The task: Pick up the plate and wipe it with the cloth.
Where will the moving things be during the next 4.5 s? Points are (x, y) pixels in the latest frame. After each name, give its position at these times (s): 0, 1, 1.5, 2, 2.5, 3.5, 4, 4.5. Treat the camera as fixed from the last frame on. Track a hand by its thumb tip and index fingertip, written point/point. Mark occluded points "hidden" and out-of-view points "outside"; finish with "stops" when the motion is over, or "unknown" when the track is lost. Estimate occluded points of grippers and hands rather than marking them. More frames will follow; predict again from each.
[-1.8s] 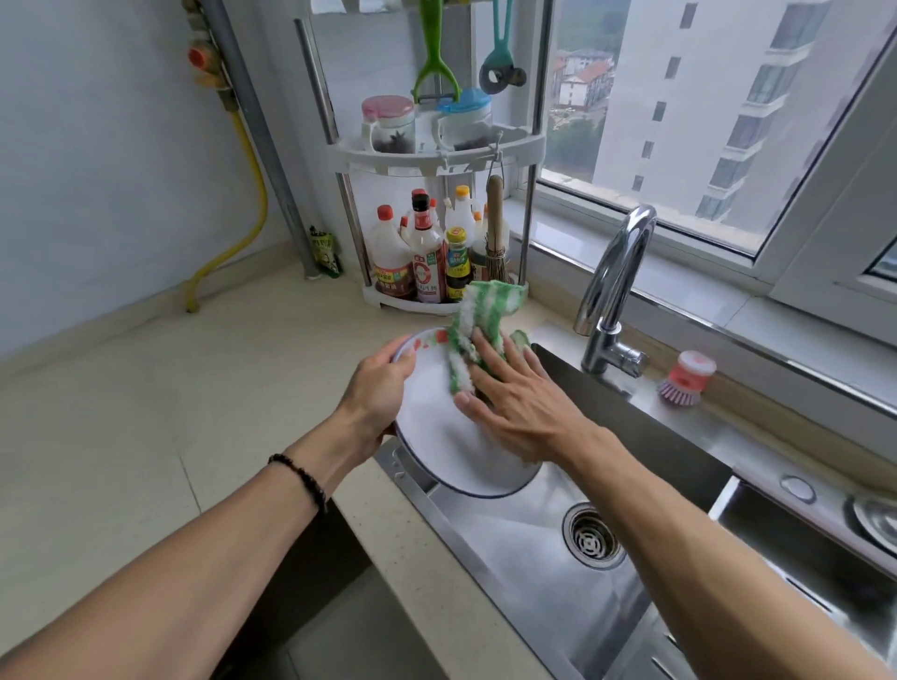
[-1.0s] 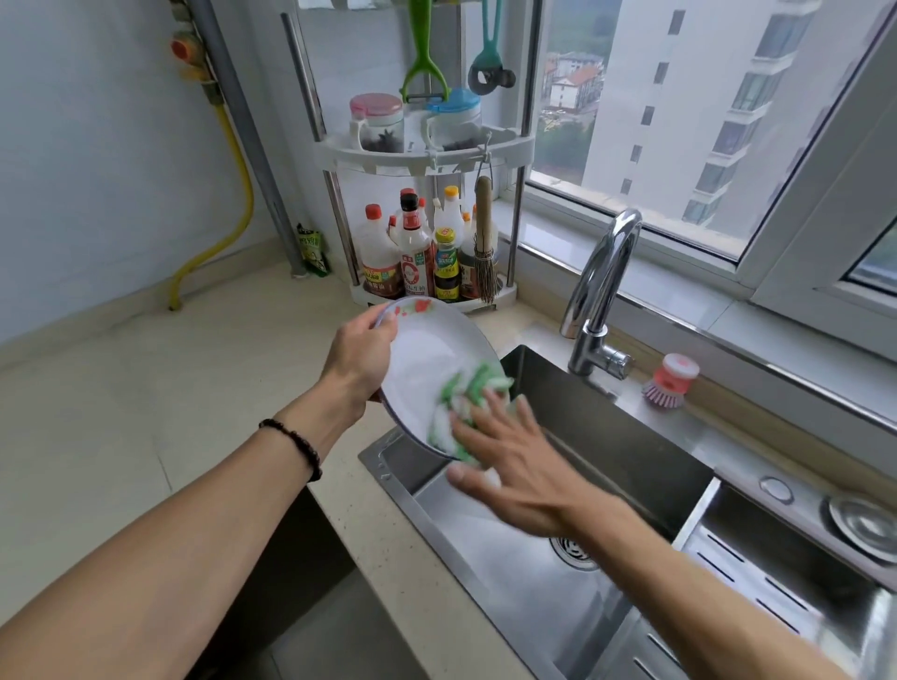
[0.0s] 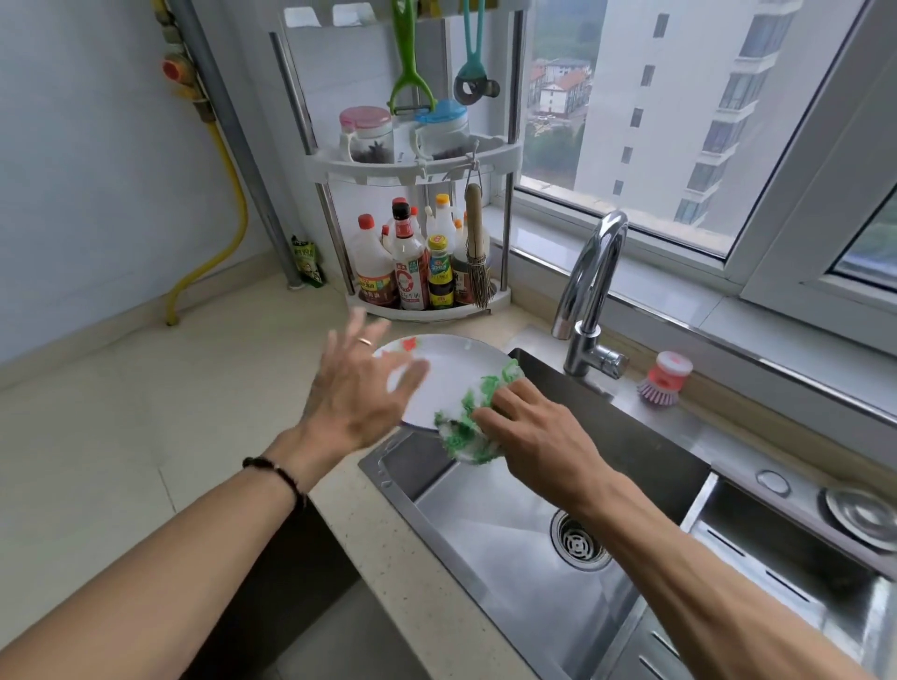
white plate with red flowers: (443, 381) (415, 436) (393, 416) (403, 404) (412, 403) (382, 409) (415, 420) (422, 397)
green and white striped cloth: (474, 421) (463, 394) (443, 372) (469, 400) (493, 396) (438, 331) (485, 381) (469, 351)
left hand: (429, 357)/(418, 361) (448, 432)/(442, 392) (438, 417)/(436, 370) (421, 403)/(428, 351) (405, 415)/(395, 356) (430, 406)/(427, 357) (426, 428)/(433, 374) (448, 393)/(444, 336)
right hand: (507, 429)/(484, 422) (466, 322)/(480, 299) (401, 335)/(430, 320) (470, 311)/(444, 340) (474, 321)/(459, 348) (408, 322)/(416, 302) (447, 311)/(451, 349) (461, 291)/(445, 305)

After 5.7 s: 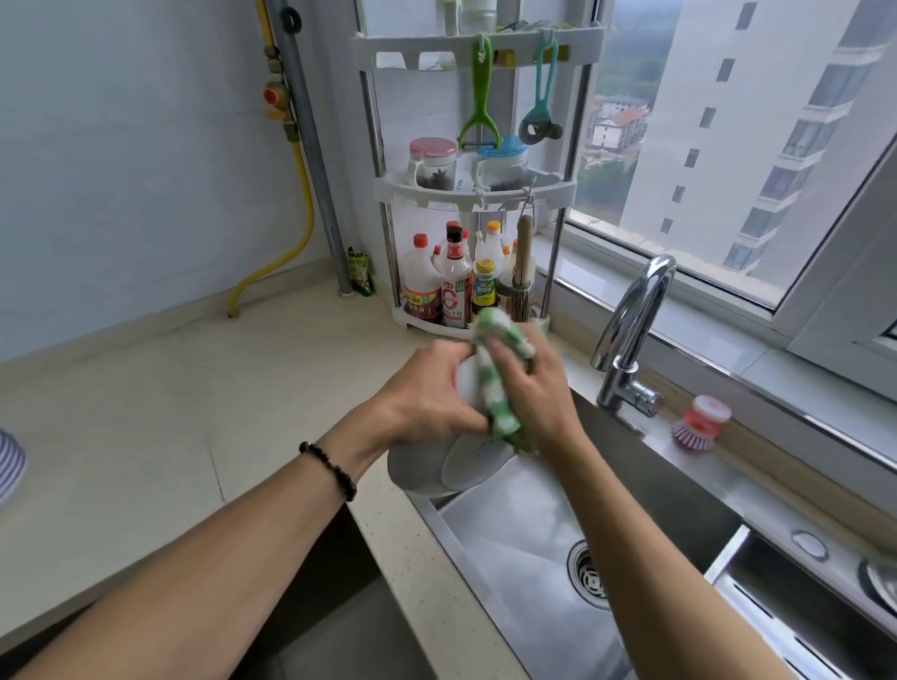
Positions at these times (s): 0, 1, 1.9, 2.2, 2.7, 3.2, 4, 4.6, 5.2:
white plate with red flowers: (451, 435) (470, 427) (475, 408) (465, 404) (423, 398) (389, 400) (294, 345) (158, 487) outside
green and white striped cloth: (498, 373) (540, 396) (494, 350) (485, 345) (465, 361) (452, 360) (384, 383) (286, 387) (108, 665)
left hand: (489, 426)/(494, 385) (498, 429)/(501, 383) (485, 405)/(492, 350) (461, 379)/(453, 340) (440, 373)/(425, 340) (429, 377)/(411, 341) (364, 329)/(336, 314) (279, 431)/(277, 390) outside/(43, 670)
right hand: (495, 328)/(488, 345) (507, 334)/(496, 352) (498, 322)/(484, 304) (479, 347)/(482, 292) (447, 377)/(459, 325) (458, 357)/(473, 314) (375, 375)/(397, 333) (266, 394)/(258, 350) (43, 619)/(119, 536)

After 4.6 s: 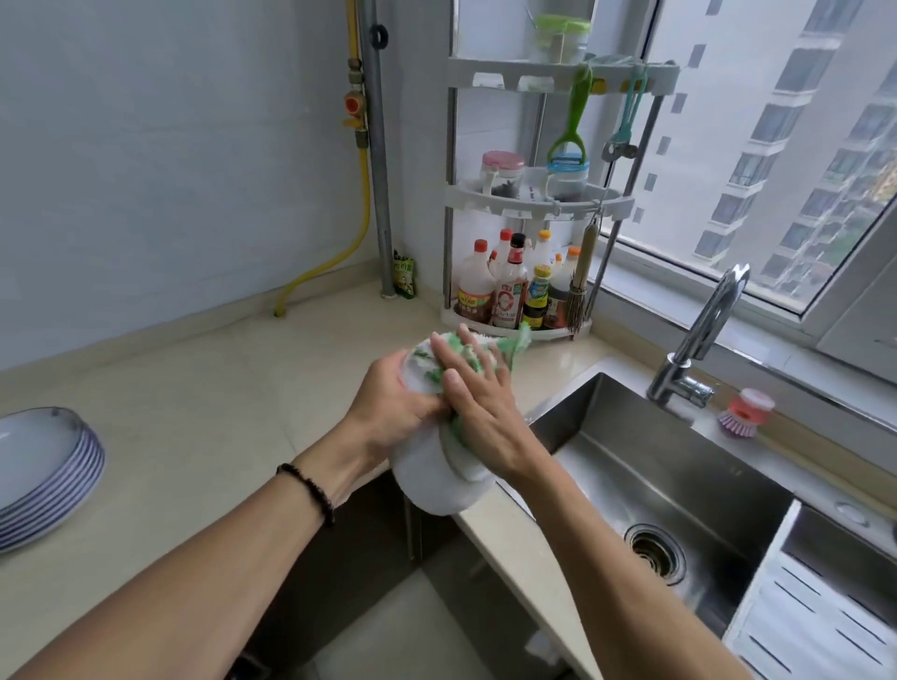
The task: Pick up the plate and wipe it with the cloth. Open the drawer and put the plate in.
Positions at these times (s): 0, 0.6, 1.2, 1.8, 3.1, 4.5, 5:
white plate with red flowers: (443, 437) outside outside outside outside outside hidden
green and white striped cloth: (469, 365) (348, 612) outside outside outside outside outside
left hand: (457, 405)/(448, 369) (345, 646)/(306, 614) outside outside outside outside outside
right hand: (451, 371)/(441, 332) (315, 564)/(329, 499) outside outside outside (17, 560)/(19, 573) (0, 488)/(13, 474)

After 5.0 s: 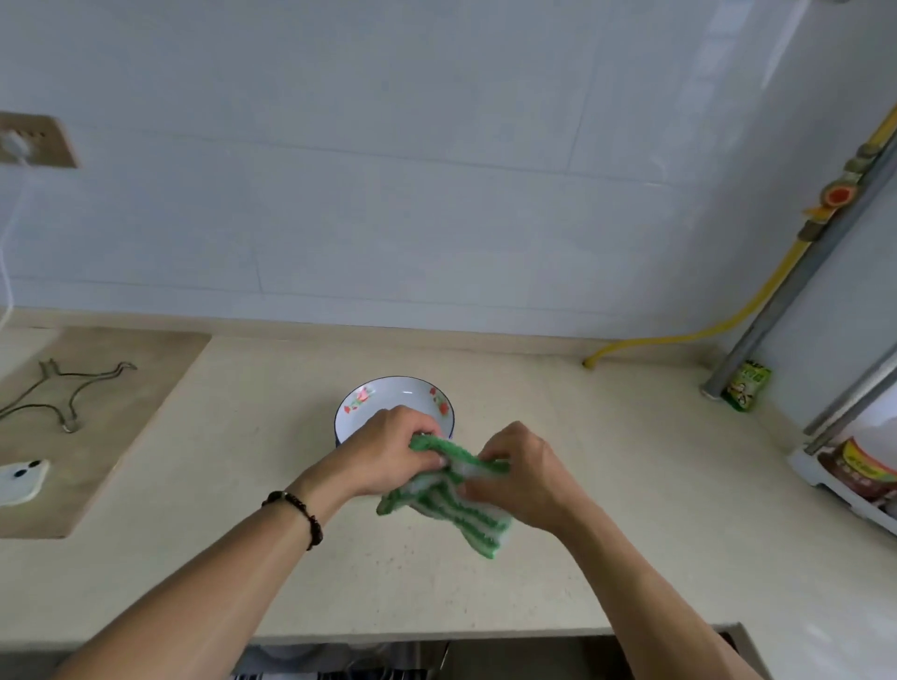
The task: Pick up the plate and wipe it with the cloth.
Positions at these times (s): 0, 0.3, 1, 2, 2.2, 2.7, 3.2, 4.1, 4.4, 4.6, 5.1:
green and white striped cloth: (451, 491) (478, 443) (460, 466) (737, 555) outside outside outside outside outside outside outside
white plate with red flowers: (394, 411) (394, 411) (394, 429) (675, 453) (845, 528) outside outside outside outside outside outside
left hand: (443, 458)/(434, 461) (431, 410)/(420, 399) (346, 453)/(342, 438) (619, 420)/(594, 403) (786, 469)/(757, 449) outside outside outside outside outside outside
right hand: (464, 488)/(473, 478) (503, 417)/(485, 386) (437, 419)/(448, 425) (752, 499)/(743, 507) outside outside outside outside outside outside outside

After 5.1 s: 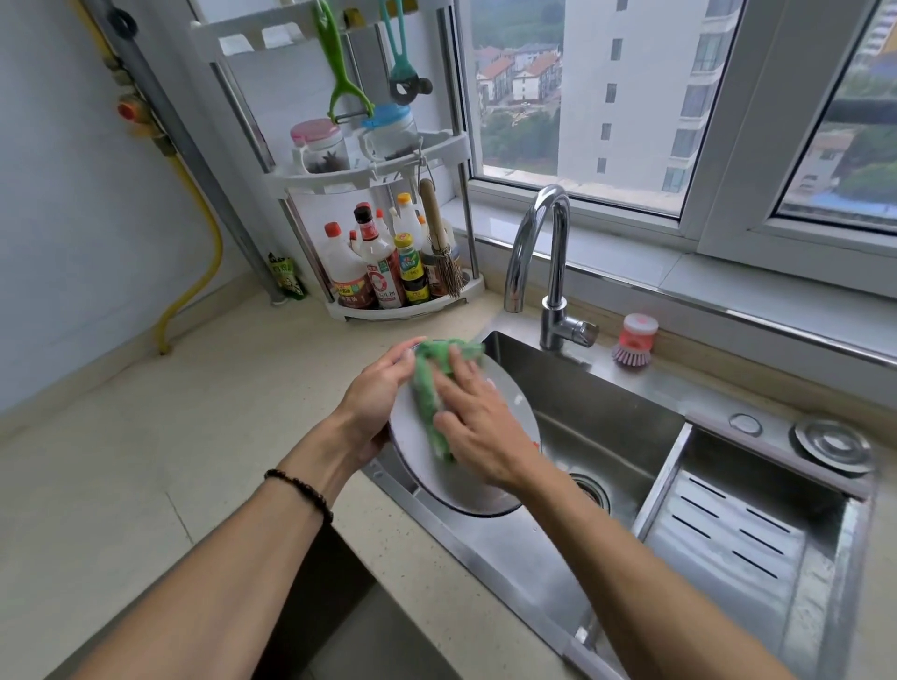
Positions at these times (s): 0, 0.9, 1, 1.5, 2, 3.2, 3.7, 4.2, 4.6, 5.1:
green and white striped cloth: (442, 386) (417, 403) (421, 414) (432, 414) (457, 421) (442, 394) (400, 395) (441, 400) (442, 418) (403, 430)
white plate with red flowers: (464, 430) (453, 382) (442, 384) (430, 381) (431, 387) (415, 366) (403, 363) (404, 371) (404, 387) (405, 391)
left hand: (411, 353)/(436, 343) (386, 332)/(405, 315) (387, 327)/(404, 312) (381, 333)/(382, 311) (378, 331)/(380, 311) (376, 345)/(367, 343) (340, 334)/(343, 309) (342, 331)/(356, 310) (347, 334)/(364, 330) (360, 389)/(353, 352)
right hand: (439, 405)/(428, 348) (395, 458)/(387, 389) (401, 479)/(388, 400) (445, 466)/(395, 396) (451, 489)/(445, 396) (458, 433)/(439, 416) (394, 492)/(384, 398) (417, 483)/(425, 379) (416, 472)/(420, 392) (410, 480)/(381, 410)

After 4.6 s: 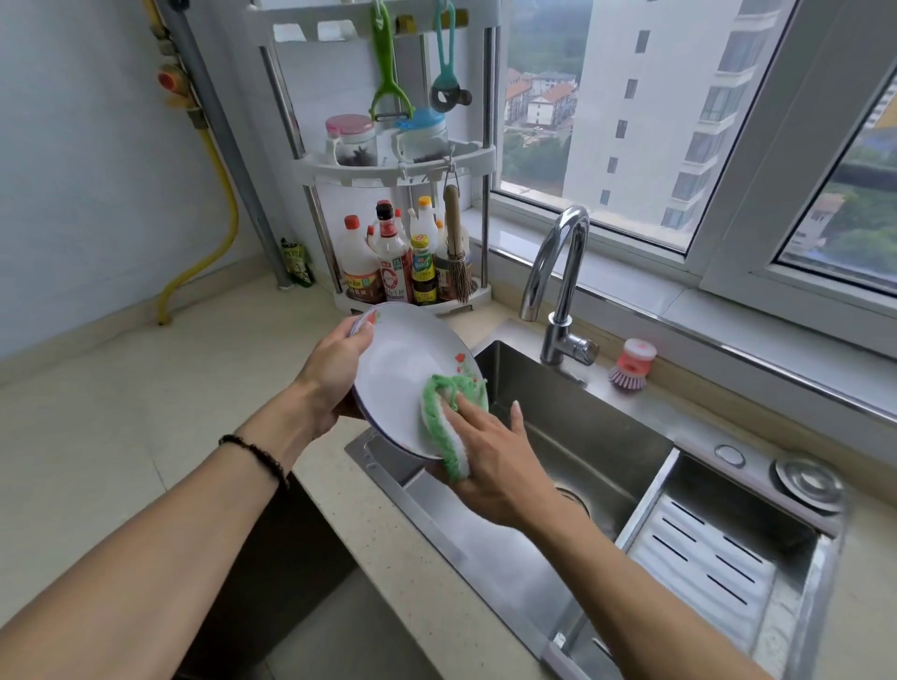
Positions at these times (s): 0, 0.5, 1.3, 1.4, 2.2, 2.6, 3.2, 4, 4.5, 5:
green and white striped cloth: (451, 414) (413, 420) (446, 405) (414, 409) (456, 388) (445, 358) (451, 366) (464, 414) (476, 403) (465, 368)
white plate with red flowers: (418, 380) (417, 384) (416, 378) (417, 376) (420, 373) (438, 389) (440, 414) (429, 391) (446, 398) (423, 441)
left hand: (370, 322)/(385, 320) (375, 377)/(371, 340) (373, 353)/(379, 327) (368, 355)/(375, 337) (383, 358)/(378, 325) (387, 350)/(404, 336) (383, 345)/(413, 353) (371, 336)/(394, 337) (453, 433)/(430, 392) (442, 433)/(444, 388)
right hand: (421, 463)/(432, 386) (415, 470)/(395, 399) (411, 488)/(418, 399) (391, 497)/(388, 410) (441, 406)/(432, 388) (414, 377)/(413, 353) (442, 384)/(429, 358) (443, 444)/(440, 435) (494, 437)/(470, 417) (431, 400)/(439, 354)

